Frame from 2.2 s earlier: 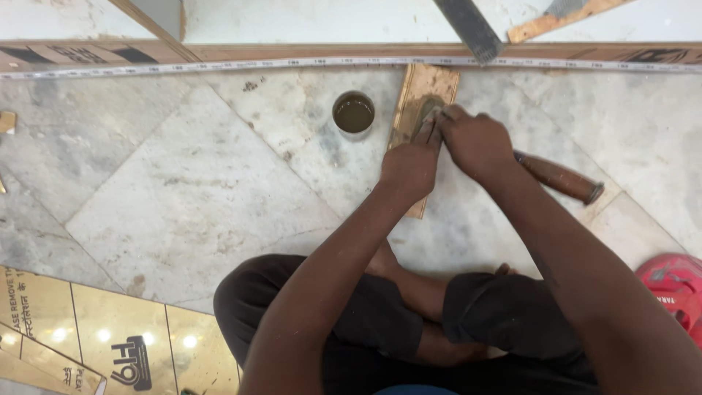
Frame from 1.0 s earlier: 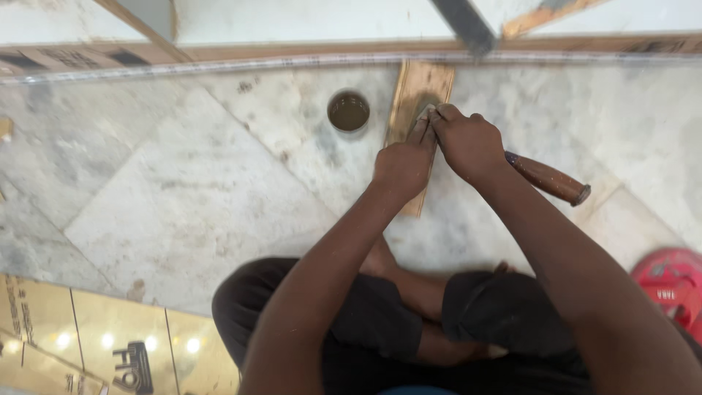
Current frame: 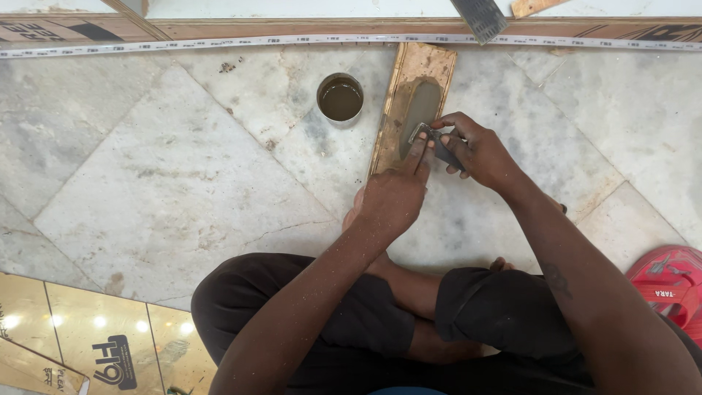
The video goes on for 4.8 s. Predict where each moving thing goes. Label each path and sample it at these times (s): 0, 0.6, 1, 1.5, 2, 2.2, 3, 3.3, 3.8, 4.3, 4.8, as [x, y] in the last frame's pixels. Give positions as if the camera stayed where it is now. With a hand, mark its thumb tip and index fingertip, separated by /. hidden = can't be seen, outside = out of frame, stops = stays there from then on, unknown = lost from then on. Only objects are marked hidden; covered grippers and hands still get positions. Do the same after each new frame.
wide chisel with brown wooden handle: [489, 172] [492, 160] [498, 129] [506, 143] [502, 157] [507, 134] [491, 173] [494, 156] [491, 165] [487, 166] [498, 135]
left hand: [419, 191]/[425, 151] [406, 182]/[418, 145] [424, 153]/[422, 115] [434, 167]/[429, 116] [441, 185]/[428, 135] [448, 168]/[429, 119] [436, 194]/[422, 141] [437, 182]/[422, 134] [440, 192]/[422, 138] [434, 193]/[416, 153] [439, 159]/[422, 116]
right hand: [445, 137]/[437, 127] [449, 160]/[430, 142] [457, 130]/[430, 106] [462, 140]/[438, 118] [457, 156]/[443, 140] [459, 133]/[444, 114] [451, 159]/[435, 144] [448, 150]/[432, 131] [453, 155]/[435, 133] [446, 163]/[426, 141] [457, 136]/[431, 112]

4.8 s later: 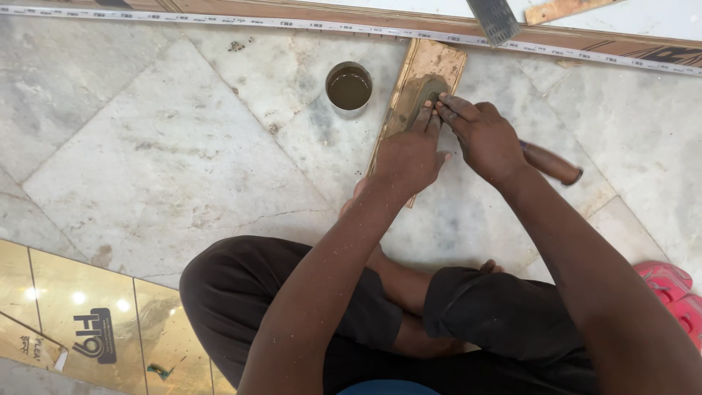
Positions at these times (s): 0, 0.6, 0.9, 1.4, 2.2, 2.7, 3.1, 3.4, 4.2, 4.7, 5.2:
wide chisel with brown wooden handle: [505, 138] [493, 173] [510, 143] [523, 144] [526, 141] [527, 136] [500, 213] [503, 200] [525, 181] [525, 181] [530, 168]
left hand: [445, 157]/[431, 113] [441, 190]/[429, 139] [453, 156]/[437, 113] [458, 167]/[445, 121] [459, 164]/[448, 117] [467, 156]/[451, 105] [443, 236]/[436, 192] [448, 235]/[448, 191] [439, 194]/[440, 147] [437, 194]/[444, 143] [440, 174]/[447, 134]
right hand: [465, 136]/[441, 110] [462, 163]/[434, 139] [467, 135]/[446, 106] [480, 142]/[453, 115] [481, 136]/[458, 111] [483, 127]/[459, 102] [460, 191]/[442, 168] [467, 164]/[457, 139] [457, 157]/[449, 131] [460, 154]/[450, 128] [467, 139]/[459, 119]

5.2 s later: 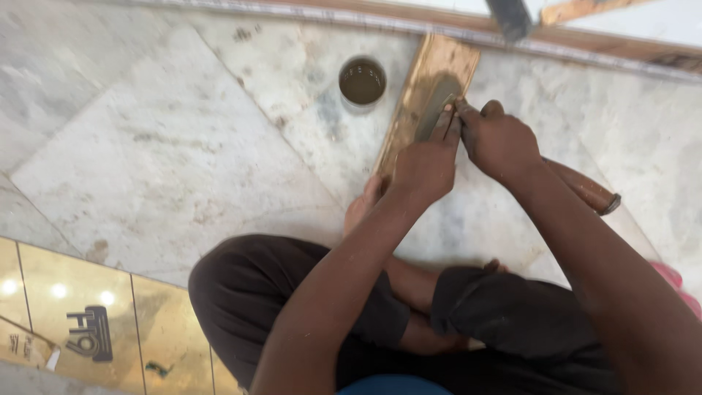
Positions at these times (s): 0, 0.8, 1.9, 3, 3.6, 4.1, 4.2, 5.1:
wide chisel with brown wooden handle: [531, 157] [526, 179] [547, 161] [550, 160] [553, 159] [536, 147] [528, 148] [467, 73]
left hand: [440, 163]/[449, 122] [434, 191]/[440, 147] [432, 93]/[442, 84] [400, 19]/[378, 18] [406, 21]/[392, 6] [449, 162]/[451, 141] [448, 162]/[448, 145] [464, 174]/[456, 163]
right hand: [469, 128]/[462, 107] [458, 155]/[450, 135] [501, 128]/[518, 87] [505, 126]/[524, 85] [505, 127]/[523, 85] [484, 138]/[499, 90] [477, 141]/[491, 92] [387, 96]/[379, 72]

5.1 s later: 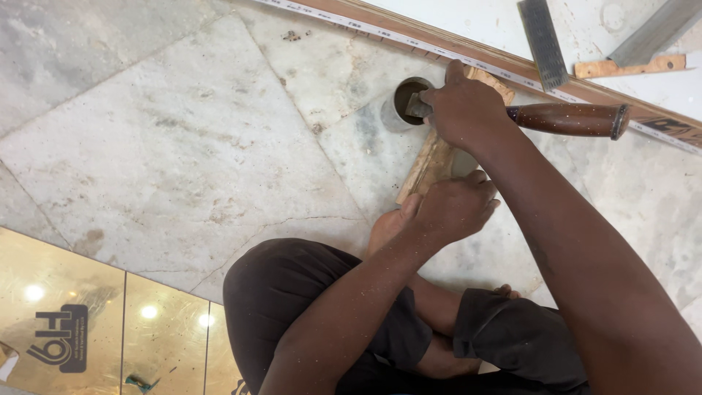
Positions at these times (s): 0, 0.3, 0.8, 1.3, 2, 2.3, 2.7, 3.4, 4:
wide chisel with brown wooden handle: [511, 114] [499, 109] [546, 149] [574, 197] [558, 197] [562, 200] [567, 178] [542, 217] [550, 167]
left hand: [495, 205]/[486, 193] [495, 205]/[489, 193] [497, 215]/[487, 207] [494, 221]/[486, 214] [481, 206]/[484, 167] [473, 206]/[480, 166] [474, 174]/[488, 132] [444, 207]/[468, 171] [464, 157]/[480, 122]
right hand: [431, 122]/[424, 98] [417, 111]/[414, 98] [477, 130]/[474, 95] [512, 165]/[515, 132] [495, 174]/[489, 145] [492, 175]/[486, 151] [500, 149]/[493, 129] [479, 184]/[473, 174] [491, 134]/[486, 117]

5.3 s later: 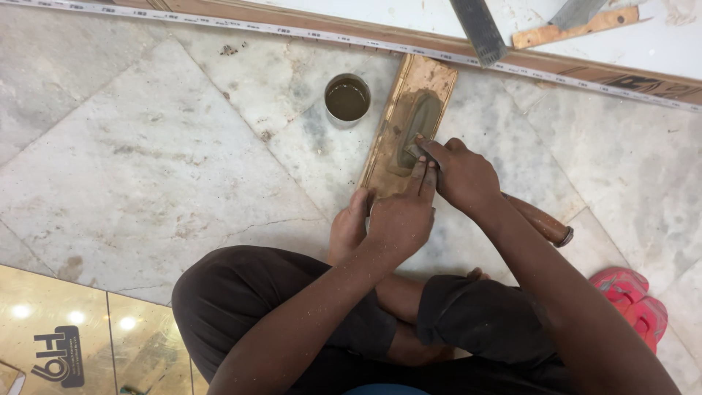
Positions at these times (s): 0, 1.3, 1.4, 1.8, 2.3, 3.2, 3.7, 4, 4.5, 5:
wide chisel with brown wooden handle: [489, 192] [503, 180] [498, 197] [499, 197] [491, 205] [489, 190] [500, 154] [494, 183] [494, 171] [497, 154]
left hand: [429, 212]/[427, 166] [412, 179]/[426, 141] [404, 203]/[422, 164] [408, 193]/[424, 154] [403, 210]/[418, 172] [412, 196]/[424, 162] [426, 165]/[433, 132] [424, 194]/[430, 151] [427, 184]/[427, 146] [438, 170]/[433, 133]
right hand: [432, 166]/[420, 139] [433, 154]/[429, 140] [433, 177]/[422, 156] [432, 167]/[423, 148] [425, 184]/[416, 162] [440, 177]/[440, 152] [458, 147]/[439, 120] [456, 170]/[434, 147] [457, 161]/[438, 137] [461, 152]/[439, 124]

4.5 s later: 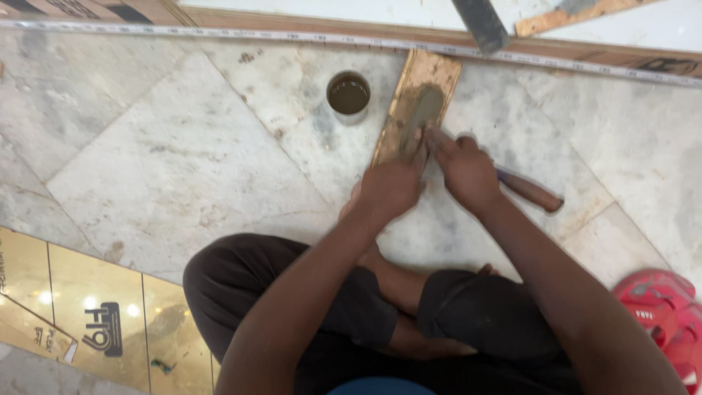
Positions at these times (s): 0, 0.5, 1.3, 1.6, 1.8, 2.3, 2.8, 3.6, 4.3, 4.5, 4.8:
wide chisel with brown wooden handle: [490, 169] [493, 152] [490, 191] [502, 175] [503, 158] [495, 149] [495, 145] [496, 153] [498, 159] [506, 182] [541, 211]
left hand: [421, 184]/[421, 146] [431, 169]/[426, 133] [433, 200]/[426, 156] [442, 187]/[432, 144] [440, 173]/[431, 136] [423, 153]/[425, 128] [422, 143]/[425, 120] [436, 157]/[431, 123] [437, 159]/[429, 130] [434, 192]/[433, 158] [468, 208]/[445, 132]
right hand: [453, 160]/[432, 137] [456, 151]/[433, 124] [447, 172]/[433, 148] [452, 162]/[435, 141] [458, 153]/[440, 128] [455, 144]/[432, 119] [453, 137]/[433, 111] [461, 143]/[437, 115] [461, 145]/[435, 121] [457, 170]/[434, 148] [544, 162]/[528, 113]

